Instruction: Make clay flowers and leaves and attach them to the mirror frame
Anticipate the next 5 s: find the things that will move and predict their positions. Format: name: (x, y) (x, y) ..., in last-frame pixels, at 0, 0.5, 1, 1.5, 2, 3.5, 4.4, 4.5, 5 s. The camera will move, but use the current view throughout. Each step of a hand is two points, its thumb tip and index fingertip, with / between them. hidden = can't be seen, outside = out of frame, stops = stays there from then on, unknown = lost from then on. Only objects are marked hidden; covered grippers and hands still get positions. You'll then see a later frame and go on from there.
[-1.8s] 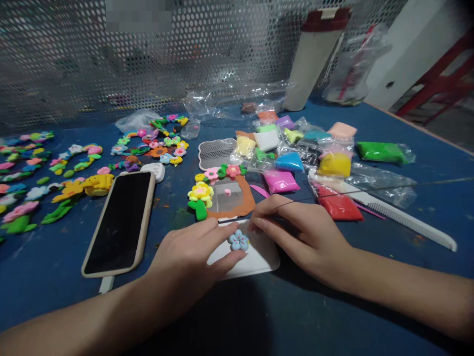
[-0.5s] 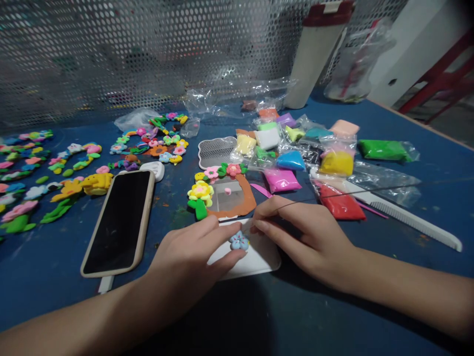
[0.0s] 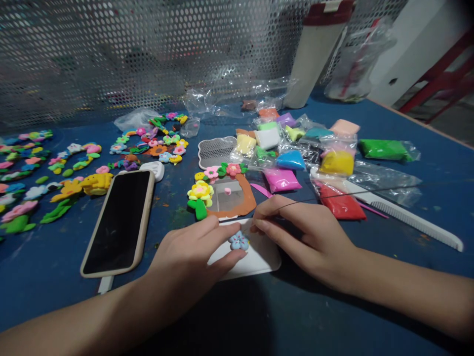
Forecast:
light blue clay flower: (238, 241) (238, 242) (238, 242) (239, 243) (238, 242) (238, 243) (238, 251) stops
long thin metal wire tool: (352, 192) (347, 179) (350, 182) (351, 181) (351, 182) (350, 184) hidden hidden hidden
left hand: (239, 250)/(239, 230) (239, 251)/(239, 232) (239, 249)/(238, 232) (239, 247)/(238, 230) (238, 248)/(239, 231) (239, 249)/(238, 231) (214, 246)/(234, 236) (205, 234)/(225, 237) (248, 232)/(230, 254)
right hand: (259, 224)/(255, 231) (262, 224)/(257, 232) (260, 224)/(252, 231) (263, 224)/(258, 232) (261, 224)/(255, 232) (263, 222)/(256, 232) (300, 204)/(315, 219) (311, 202)/(325, 216) (245, 263)/(245, 254)

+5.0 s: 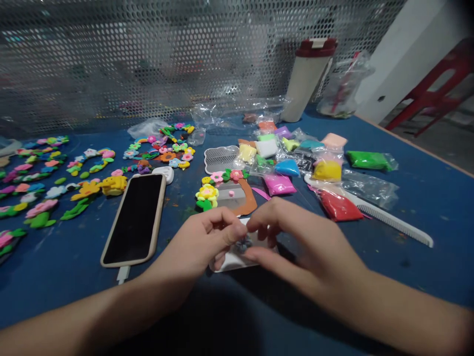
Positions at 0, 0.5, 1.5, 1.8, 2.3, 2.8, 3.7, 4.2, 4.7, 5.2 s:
tiny yellow clay piece: hidden (245, 242) (247, 237) (256, 220) (259, 220) (262, 219) (266, 205) (264, 210) (264, 220) (259, 231)
left hand: (253, 220)/(237, 240) (251, 227)/(235, 251) (247, 225)/(238, 245) (237, 211)/(230, 236) (251, 234)/(244, 238) (243, 225)/(246, 224) (242, 248)/(246, 224) (240, 251)/(234, 236) (240, 251)/(252, 235) (242, 257)/(244, 230)
right hand: (251, 245)/(250, 236) (252, 243)/(250, 247) (252, 239)/(257, 247) (259, 216)/(261, 225) (260, 235)/(268, 233) (259, 215)/(261, 223) (276, 200)/(263, 206) (277, 203)/(264, 211) (274, 209)/(271, 229) (270, 218)/(303, 246)

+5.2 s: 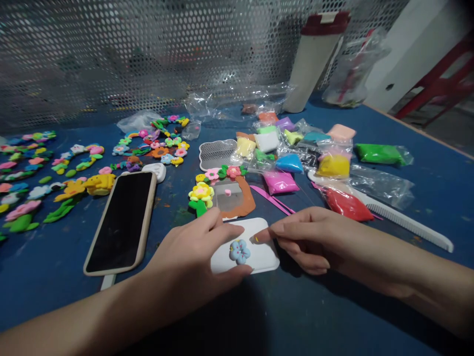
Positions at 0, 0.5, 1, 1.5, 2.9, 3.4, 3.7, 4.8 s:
light blue clay flower: (239, 251) (240, 252) (239, 252) (238, 252) (241, 248) (240, 246) (240, 245) (246, 258)
tiny yellow clay piece: (256, 239) (246, 245) (243, 245) (248, 240) (248, 234) (246, 236) (248, 238) (239, 255)
left hand: (238, 266)/(241, 234) (244, 254)/(240, 248) (246, 252)/(239, 247) (243, 265)/(242, 236) (243, 258)/(254, 236) (245, 257)/(249, 235) (242, 255)/(248, 232) (245, 255)/(233, 272)
right hand: (269, 224)/(308, 259) (260, 235)/(285, 275) (261, 240)/(285, 277) (268, 230)/(280, 265) (276, 240)/(247, 236) (273, 248)/(248, 242) (274, 246)/(253, 235) (250, 264)/(238, 240)

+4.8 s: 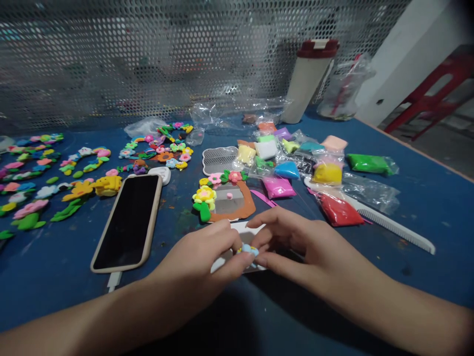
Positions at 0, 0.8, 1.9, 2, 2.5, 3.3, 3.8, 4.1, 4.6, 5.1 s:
long thin metal wire tool: hidden hidden (272, 264) (272, 263) (271, 265) hidden hidden (288, 199) stops
tiny yellow clay piece: (243, 250) (234, 244) (235, 256) (235, 255) (235, 255) (235, 242) (237, 241) (238, 245) hidden hidden
left hand: (248, 251)/(237, 267) (239, 243)/(223, 265) (240, 258)/(222, 277) (240, 258)/(222, 275) (239, 257)/(219, 277) (242, 242)/(221, 266) (245, 249)/(227, 264) (250, 252)/(232, 267) (228, 215)/(228, 214) (249, 225)/(238, 262)
right hand: (253, 257)/(243, 236) (298, 191)/(308, 205) (298, 300)/(273, 292) (295, 294)/(270, 285) (293, 304)/(264, 281) (286, 204)/(298, 222) (269, 242)/(267, 227) (256, 257)/(256, 249) (254, 252)/(245, 242) (250, 269)/(251, 252)

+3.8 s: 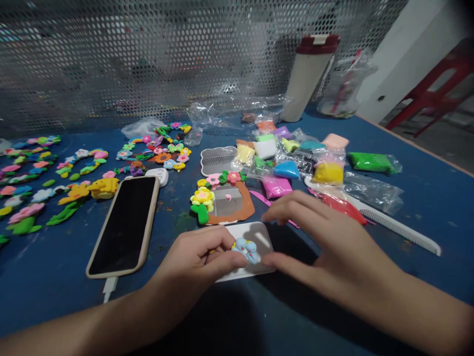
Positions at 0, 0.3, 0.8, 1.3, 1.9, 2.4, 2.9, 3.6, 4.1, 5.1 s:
tiny yellow clay piece: hidden hidden hidden (239, 253) (244, 258) (249, 262) (269, 237) hidden hidden hidden
left hand: (242, 255)/(224, 271) (248, 257)/(230, 273) (225, 219)/(225, 218) (247, 230)/(235, 268) (254, 241)/(237, 259) (261, 244)/(237, 262) (252, 237)/(243, 239) (241, 233)/(246, 235) (244, 265)/(246, 233) (255, 268)/(259, 238)
right hand: (268, 246)/(266, 231) (254, 263)/(254, 254) (252, 256)/(243, 245) (247, 276)/(248, 259) (248, 259)/(250, 261) (249, 262)/(253, 270) (259, 251)/(270, 238) (270, 209)/(275, 237) (268, 220)/(273, 233) (270, 226)/(257, 221)

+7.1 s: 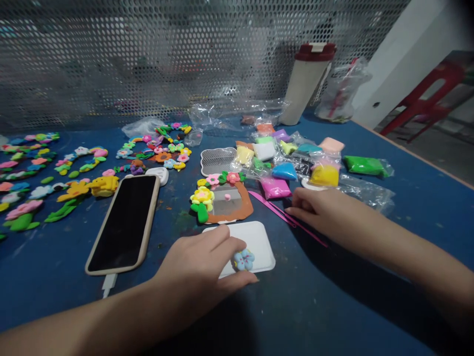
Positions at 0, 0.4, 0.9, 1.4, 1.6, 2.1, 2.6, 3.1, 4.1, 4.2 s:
long thin metal wire tool: (285, 203) (299, 191) (326, 168) (319, 189) (317, 190) (316, 188) (315, 186) (314, 187) (322, 184) (323, 184)
left hand: (248, 273)/(240, 251) (246, 277)/(240, 249) (242, 272)/(241, 249) (243, 269)/(240, 255) (243, 269)/(240, 256) (243, 267)/(240, 255) (242, 269)/(240, 255) (242, 269)/(240, 254) (245, 279)/(245, 241) (238, 282)/(252, 239)
right hand: (286, 211)/(300, 216) (302, 179)/(311, 197) (279, 210)/(281, 217) (259, 236)/(262, 252) (257, 240)/(258, 255) (258, 241)/(257, 255) (257, 239)/(257, 253) (255, 241)/(256, 255) (265, 228)/(266, 240) (266, 228)/(267, 240)

